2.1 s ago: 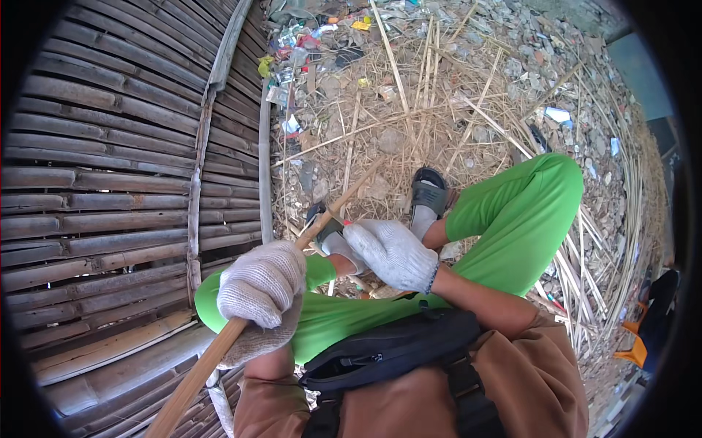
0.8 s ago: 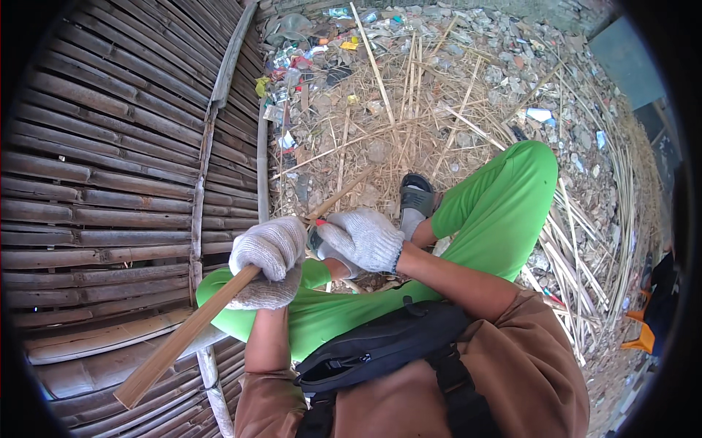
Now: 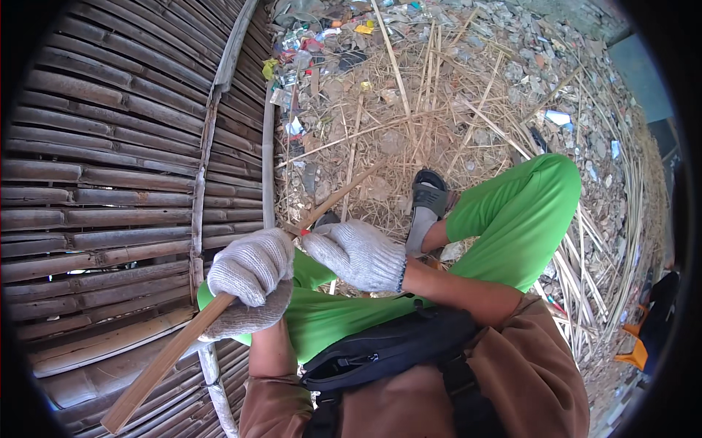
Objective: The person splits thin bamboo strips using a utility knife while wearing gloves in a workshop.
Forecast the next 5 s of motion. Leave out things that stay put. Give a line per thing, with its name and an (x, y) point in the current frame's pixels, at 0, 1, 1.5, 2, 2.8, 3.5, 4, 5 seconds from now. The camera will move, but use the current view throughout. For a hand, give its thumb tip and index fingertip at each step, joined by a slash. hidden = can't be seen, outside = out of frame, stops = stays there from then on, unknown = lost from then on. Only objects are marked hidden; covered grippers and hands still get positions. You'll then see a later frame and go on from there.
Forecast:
thin bamboo strip: (225, 300) (288, 233) (268, 214) (272, 219) (277, 230) stops
red utility knife: (305, 232) (323, 221) (366, 207) (374, 201) (329, 217) (333, 213) (330, 220) (318, 230)
left hand: (202, 345)/(263, 299) (201, 345)/(263, 295) (171, 322)/(232, 278) (164, 330)/(221, 292) (197, 355)/(242, 310) (203, 343)/(237, 311) (192, 336)/(230, 307) (204, 336)/(233, 313)
right hand: (309, 238)/(321, 247) (325, 228)/(339, 240) (361, 205)/(379, 222) (372, 205)/(386, 224) (330, 220)/(346, 236) (332, 214)/(351, 236) (329, 223)/(342, 239) (328, 232)/(344, 250)

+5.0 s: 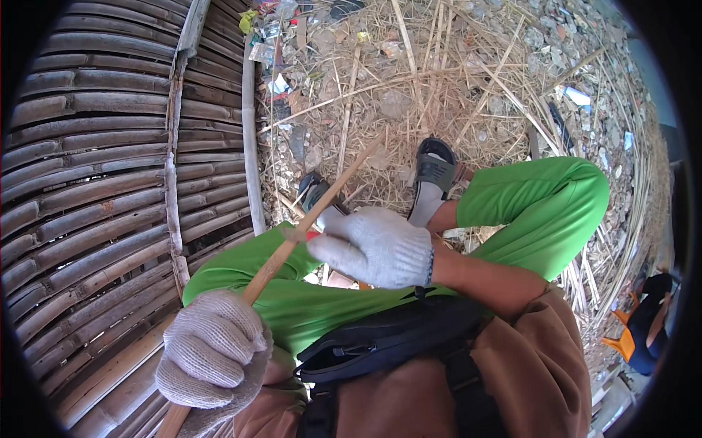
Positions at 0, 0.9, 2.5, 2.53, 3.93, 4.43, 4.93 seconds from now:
thin bamboo strip: (263, 277) (260, 264) (291, 287) (292, 287) (313, 294) stops
red utility knife: (310, 235) (332, 194) (352, 196) (351, 194) (374, 173) (373, 171) (393, 159)
left hand: outside/(227, 399) (213, 398)/(217, 390) (285, 324)/(321, 282) (285, 323)/(321, 282) (352, 300)/(335, 289) (342, 304)/(335, 292) (362, 288)/(338, 287)
right hand: (323, 245)/(342, 252) (338, 199)/(350, 211) (354, 196)/(367, 206) (354, 194)/(368, 205) (372, 174)/(387, 190) (367, 172)/(386, 187) (391, 157)/(406, 170)

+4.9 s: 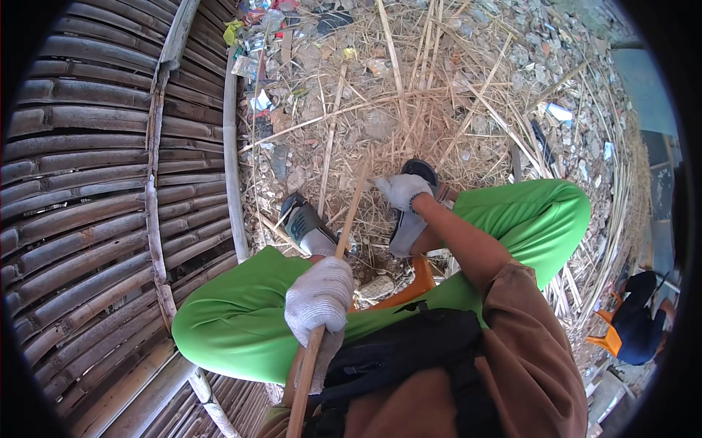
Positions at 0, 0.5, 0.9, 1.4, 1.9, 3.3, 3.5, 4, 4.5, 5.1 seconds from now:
thin bamboo strip: (317, 333) (296, 325) (294, 325) (296, 326) (301, 327) (285, 320) (281, 320) (286, 320) (251, 306) (244, 302)
red utility knife: (377, 181) (356, 198) (366, 177) (354, 197) (366, 171) (367, 169) (372, 163) (374, 164) (355, 175) (361, 169)
left hand: (364, 325)/(337, 323) (338, 322)/(321, 317) (295, 378)/(325, 314) (315, 360)/(325, 318) (332, 334)/(320, 316) (284, 372)/(315, 314) (293, 346)/(310, 316) (269, 347)/(302, 307) (229, 346)/(276, 302) (235, 325)/(267, 293)
right hand: (376, 179)/(390, 191) (357, 200)/(370, 211) (363, 179)/(379, 191) (351, 198)/(368, 208) (363, 173)/(379, 183) (363, 168)/(381, 182) (368, 165)/(384, 186) (369, 165)/(387, 183) (357, 175)/(365, 188) (359, 170)/(370, 184)

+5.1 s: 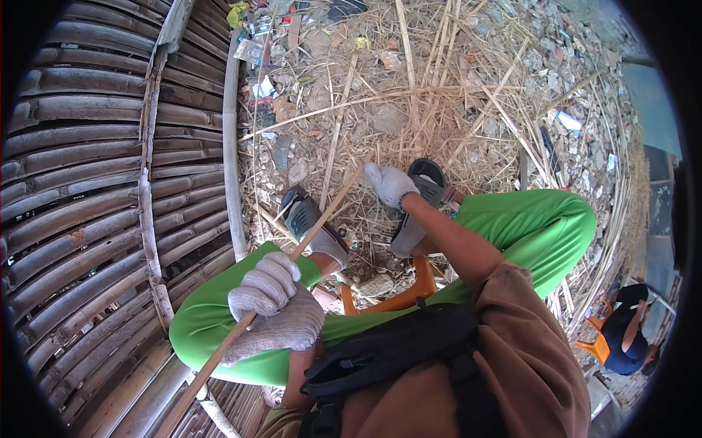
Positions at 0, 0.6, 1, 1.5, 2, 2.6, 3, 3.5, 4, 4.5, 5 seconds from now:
thin bamboo strip: (250, 316) (248, 315) (247, 315) (267, 348) (284, 347) (292, 344) (306, 348) (263, 341) (280, 343) (287, 348) (281, 343)
red utility knife: (366, 164) (372, 154) (376, 152) (367, 174) (369, 172) (374, 162) (378, 154) (368, 163) (377, 148) (370, 165) (365, 160)
left hand: (242, 341)/(274, 306) (226, 357)/(271, 308) (223, 357)/(271, 308) (268, 348)/(305, 320) (324, 337)/(320, 324) (333, 344)/(327, 328) (342, 340)/(333, 321) (275, 316)/(295, 317) (288, 316)/(303, 316) (323, 320)/(316, 317) (313, 321)/(310, 315)
right hand: (365, 166)/(375, 180) (369, 155)/(374, 171) (374, 151)/(380, 168) (365, 174)/(386, 189) (367, 172)/(385, 185) (368, 161)/(385, 179) (374, 152)/(388, 170) (367, 163)/(374, 179) (379, 146)/(381, 161) (369, 167)/(383, 178) (381, 143)/(393, 152)

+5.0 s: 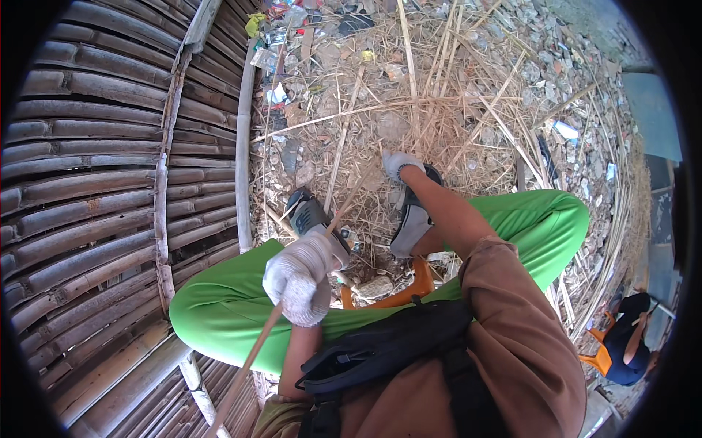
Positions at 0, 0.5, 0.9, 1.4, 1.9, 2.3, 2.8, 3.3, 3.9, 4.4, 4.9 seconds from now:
thin bamboo strip: (279, 309) (241, 284) (283, 342) (279, 297) (270, 270) (269, 275) (272, 289) (270, 284) (273, 280) stops
red utility knife: (368, 164) (363, 158) (355, 161) (368, 148) (399, 152) (386, 155) (390, 155) (390, 144) (393, 145) stops
left hand: (310, 284)/(308, 286) (277, 234)/(272, 224) (310, 314)/(328, 284) (344, 207)/(320, 177) (350, 188)/(345, 183) (358, 183)/(349, 184) (360, 186)/(355, 191) (360, 186)/(356, 195) stops
right hand: (384, 150)/(396, 160) (358, 159)/(367, 175) (342, 167)/(352, 173) (357, 150)/(370, 151) (390, 153)/(397, 159) (385, 155)/(394, 159) (390, 152)/(399, 158) (389, 146)/(398, 150) (392, 143)/(403, 148) stops

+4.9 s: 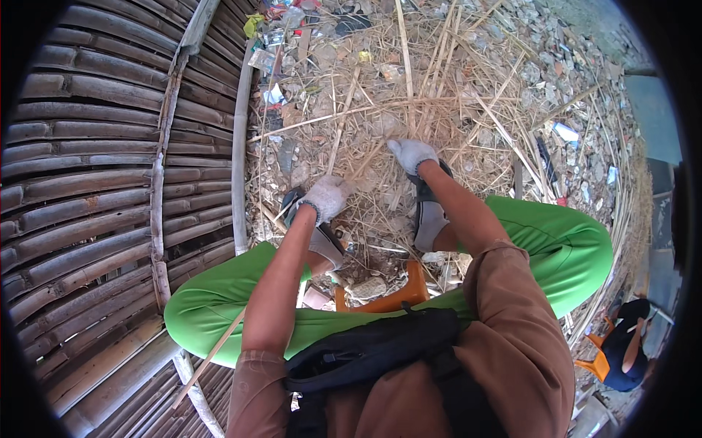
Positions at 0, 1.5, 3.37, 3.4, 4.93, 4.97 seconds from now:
thin bamboo strip: (269, 278) (270, 276) (285, 278) (287, 279) (324, 236) (324, 237)
red utility knife: (393, 142) (386, 145) (398, 130) (395, 131) (343, 150) (344, 148)
left hand: (352, 186)/(346, 197) (354, 185)/(346, 191) (348, 192)/(344, 192) (348, 192)/(344, 192) (333, 201)/(344, 211) (335, 201)/(346, 211)
right hand: (389, 139)/(400, 146) (383, 144)/(396, 155) (397, 127)/(405, 140) (394, 130)/(402, 142) (347, 168)/(366, 149) (345, 163)/(365, 145)

